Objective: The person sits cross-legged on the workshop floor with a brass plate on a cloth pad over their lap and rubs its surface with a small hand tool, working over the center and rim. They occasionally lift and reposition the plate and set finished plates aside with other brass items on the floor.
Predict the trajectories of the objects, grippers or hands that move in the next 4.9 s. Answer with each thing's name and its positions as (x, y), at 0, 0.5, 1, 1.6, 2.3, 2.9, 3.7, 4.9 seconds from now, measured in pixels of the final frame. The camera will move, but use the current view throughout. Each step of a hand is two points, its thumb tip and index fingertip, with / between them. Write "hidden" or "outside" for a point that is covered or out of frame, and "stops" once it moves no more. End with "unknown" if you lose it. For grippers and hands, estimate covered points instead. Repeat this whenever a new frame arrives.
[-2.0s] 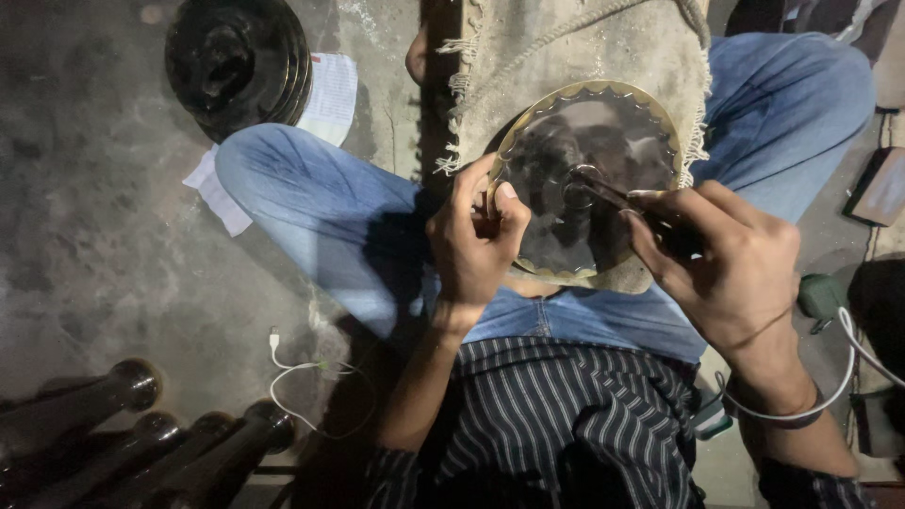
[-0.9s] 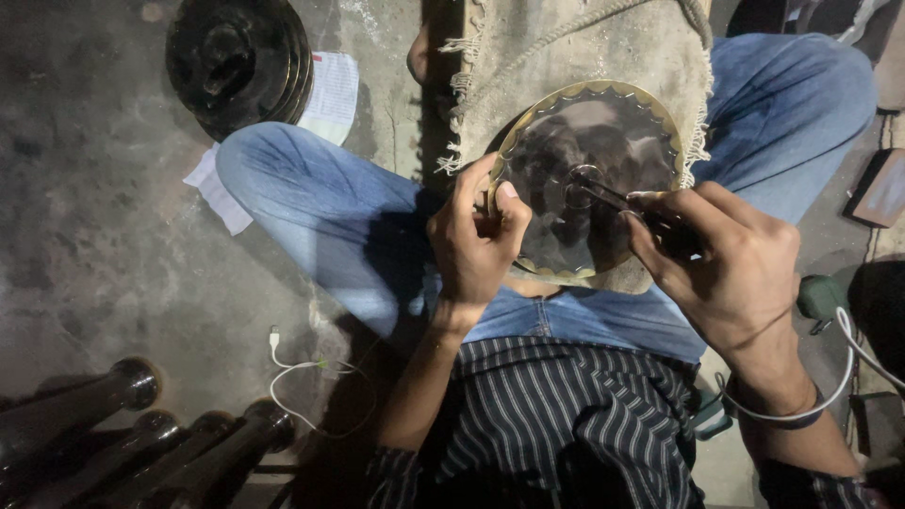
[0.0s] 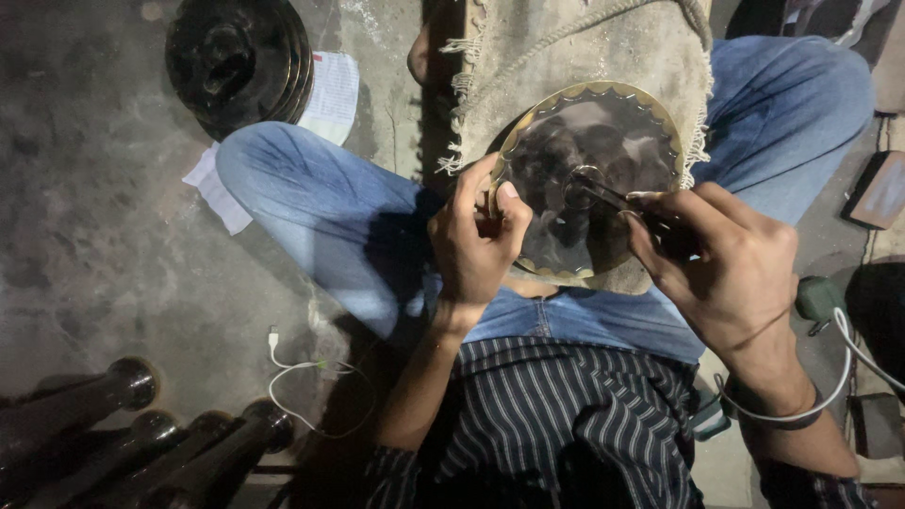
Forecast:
dark round brass plate: (588, 181) (586, 201) (577, 281) (590, 305) (589, 294) (589, 304) (600, 285) (623, 272)
small metal divider tool: (636, 208) (634, 231) (597, 284) (609, 304) (604, 285) (602, 287) (679, 296) (828, 350)
left hand: (511, 181)/(500, 149) (511, 205)/(501, 172) (510, 275)/(499, 249) (527, 293)/(517, 270) (528, 290)/(519, 268) (529, 298)/(519, 275) (538, 279)/(529, 256) (559, 270)/(551, 247)
right hand: (631, 222)/(647, 198) (626, 250)/(640, 225) (619, 317)/(606, 277) (630, 317)/(608, 282) (643, 286)/(654, 283) (642, 285)/(653, 286) (666, 307)/(679, 275) (792, 317)/(797, 362)

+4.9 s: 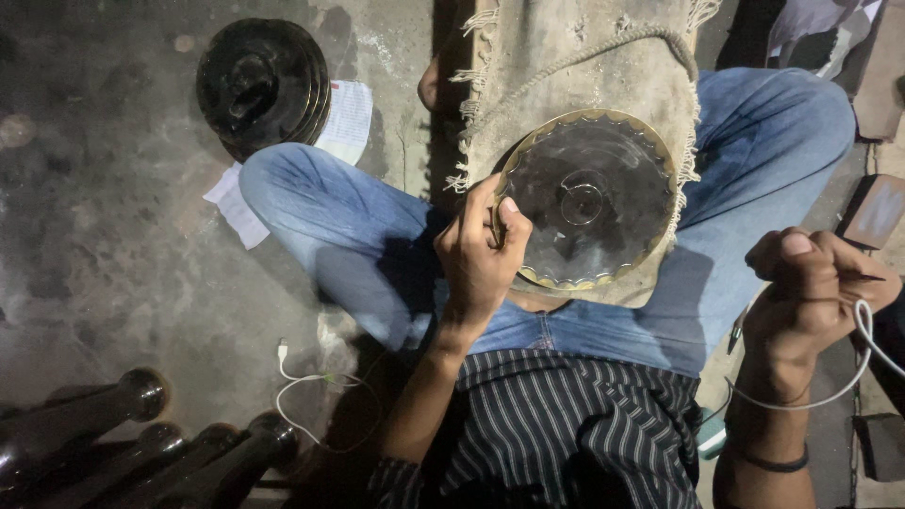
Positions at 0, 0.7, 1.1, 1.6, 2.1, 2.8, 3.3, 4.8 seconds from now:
dark round brass plate: (587, 199) (587, 197) (593, 197) (594, 228) (593, 224) (587, 225) (593, 224) (595, 226)
small metal divider tool: (848, 274) hidden hidden (758, 237) (695, 262) (639, 244) (640, 246) (597, 203)
left hand: (511, 200)/(501, 172) (510, 197)/(499, 170) (517, 199)/(507, 172) (518, 192)/(523, 166) (534, 193)/(524, 164) (601, 245)/(535, 151) (604, 248)/(542, 151) (545, 224)/(540, 146)
right hand: (799, 235)/(808, 299) (808, 230)/(820, 279) (791, 211)/(777, 224) (724, 224)/(731, 204) (666, 266)/(667, 242) (633, 260)/(640, 233) (638, 262)/(642, 234) (635, 202)/(658, 198)

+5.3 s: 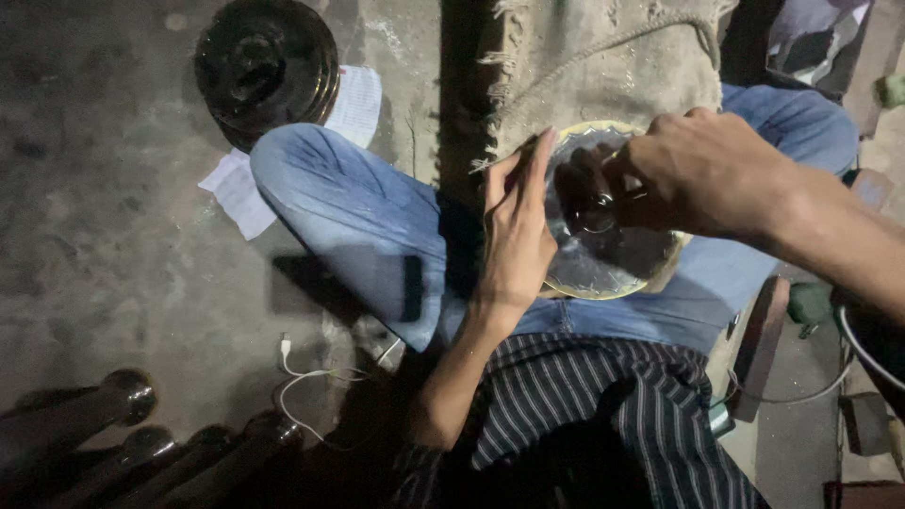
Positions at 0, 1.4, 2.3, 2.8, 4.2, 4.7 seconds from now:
small metal divider tool: (622, 195) (581, 254) (629, 235) (576, 199) hidden (612, 199)
left hand: (537, 205)/(547, 127) (521, 168)/(515, 117) (529, 168)/(529, 133) (520, 177)/(531, 132) (533, 163)/(531, 127) (538, 163)/(532, 129)
right hand: (630, 207)/(654, 187) (643, 276)/(604, 258) (623, 247)/(620, 222) (618, 168)/(616, 167) (627, 184)/(611, 183) (640, 200)/(650, 181)

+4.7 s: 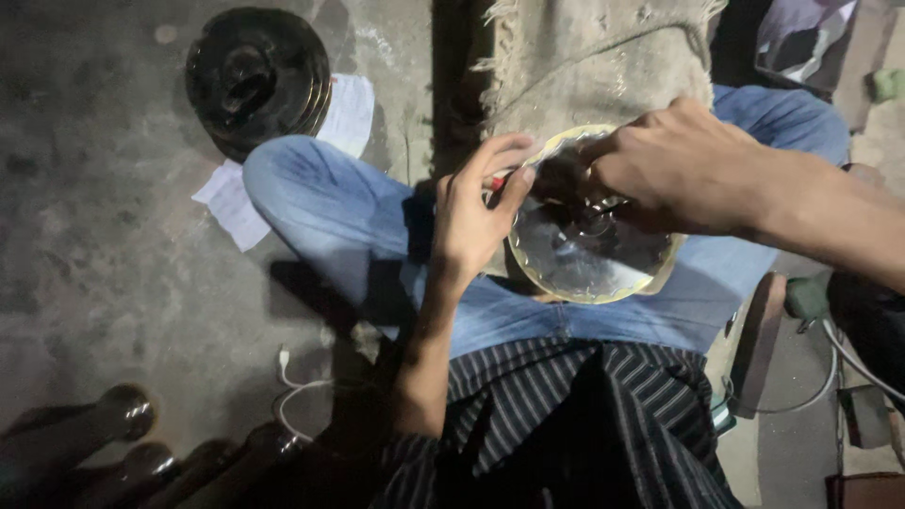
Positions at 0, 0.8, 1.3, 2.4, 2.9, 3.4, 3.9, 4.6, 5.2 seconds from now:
dark round brass plate: (593, 215) (608, 211) (606, 211) (603, 212) (603, 214) (602, 216) (601, 217) (619, 209) (647, 240)
small metal divider tool: (605, 204) (694, 225) (647, 230) (602, 211) (598, 208) (593, 212) (615, 199) (789, 68) (732, 75)
left hand: (530, 170)/(523, 136) (601, 225)/(570, 140) (609, 232)/(559, 134) (621, 231)/(551, 131) (615, 233)/(556, 132) (617, 235)/(555, 133) (612, 239)/(554, 136) (544, 202)/(514, 151) (556, 198)/(559, 177)
right hand: (633, 204)/(643, 185) (682, 242)/(684, 206) (662, 256)/(643, 202) (654, 208)/(643, 202) (625, 183)/(643, 173) (643, 196)/(650, 183) (639, 173)/(654, 166) (811, 22)/(803, 38) (746, 57)/(737, 56)

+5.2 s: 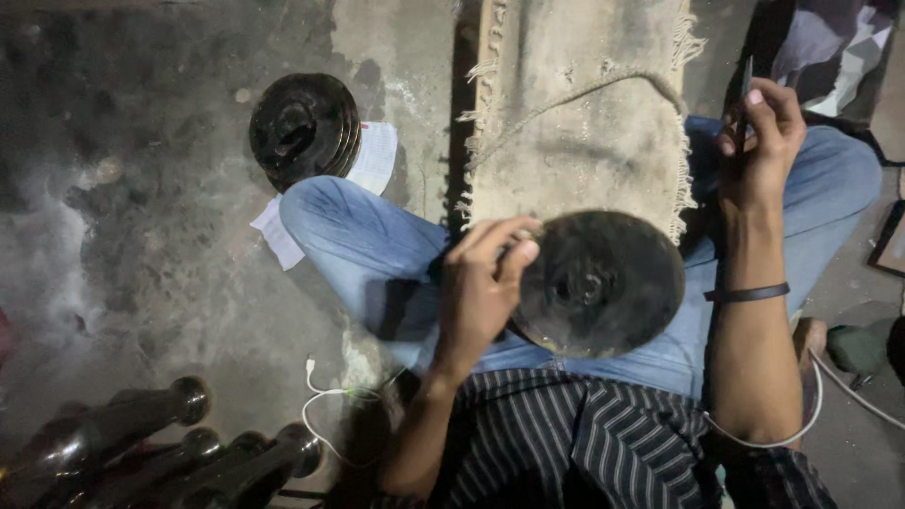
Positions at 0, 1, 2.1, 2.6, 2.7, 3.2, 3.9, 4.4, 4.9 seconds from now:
dark round brass plate: (593, 284) (285, 308) (293, 302) stops
dark round brass plate: (298, 127) (298, 127) (296, 129) (183, 166) (138, 183) (572, 252) stops
small metal divider tool: (744, 113) (739, 112) (819, 183) (846, 208) (844, 210) (745, 268) (634, 268) (603, 263) (602, 261)
left hand: (526, 239)/(531, 218) (237, 280)/(240, 264) (275, 147)/(259, 162) (106, 204)/(109, 184) (85, 236)/(32, 230) (521, 181)/(526, 167) (577, 256)/(521, 181) (580, 260)/(495, 180) (586, 261)/(495, 181)
right hand: (756, 94)/(749, 94) (744, 91)/(747, 83) (824, 181)/(830, 175) (849, 220)/(855, 200) (840, 220)/(851, 197) (716, 276)/(731, 245) (624, 281)/(628, 254) (590, 273)/(599, 255) (594, 278)/(600, 254)

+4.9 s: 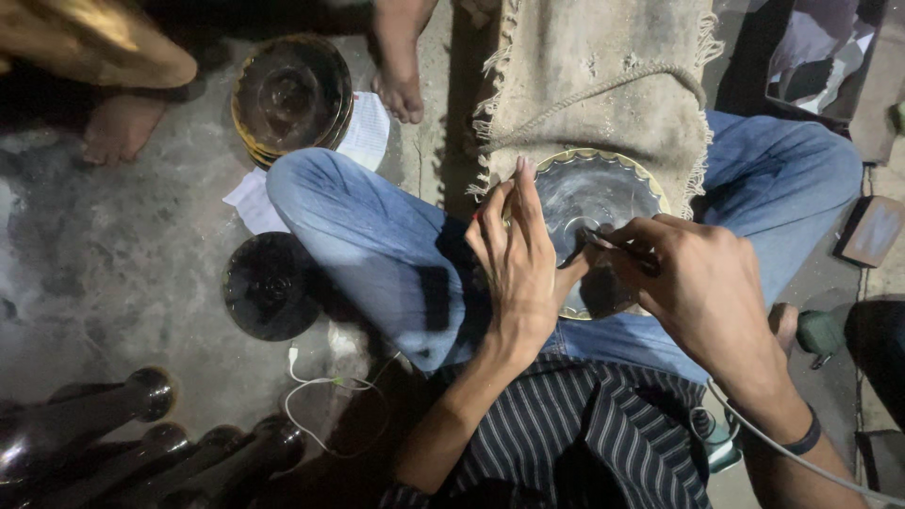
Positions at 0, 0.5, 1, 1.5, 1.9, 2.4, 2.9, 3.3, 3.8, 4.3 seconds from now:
small metal divider tool: (622, 249) (622, 247) (611, 243) (566, 218) (569, 210) (565, 219) (584, 215) (606, 220) stops
left hand: (601, 248)/(521, 164) (598, 247)/(520, 164) (585, 256)/(523, 160) (605, 254)/(553, 171) (569, 236)/(574, 177) (513, 188)/(518, 146) (526, 178)/(527, 156) (525, 196)/(507, 194) (558, 161)/(548, 157) (544, 183)/(523, 168)
right hand: (614, 265)/(620, 242) (613, 265)/(620, 244) (609, 269)/(617, 245) (602, 235)/(610, 233) (605, 231)/(601, 211) (587, 204)/(600, 192) (597, 229)/(606, 187) (619, 229)/(611, 202) (619, 243)/(594, 203) (630, 234)/(605, 205)

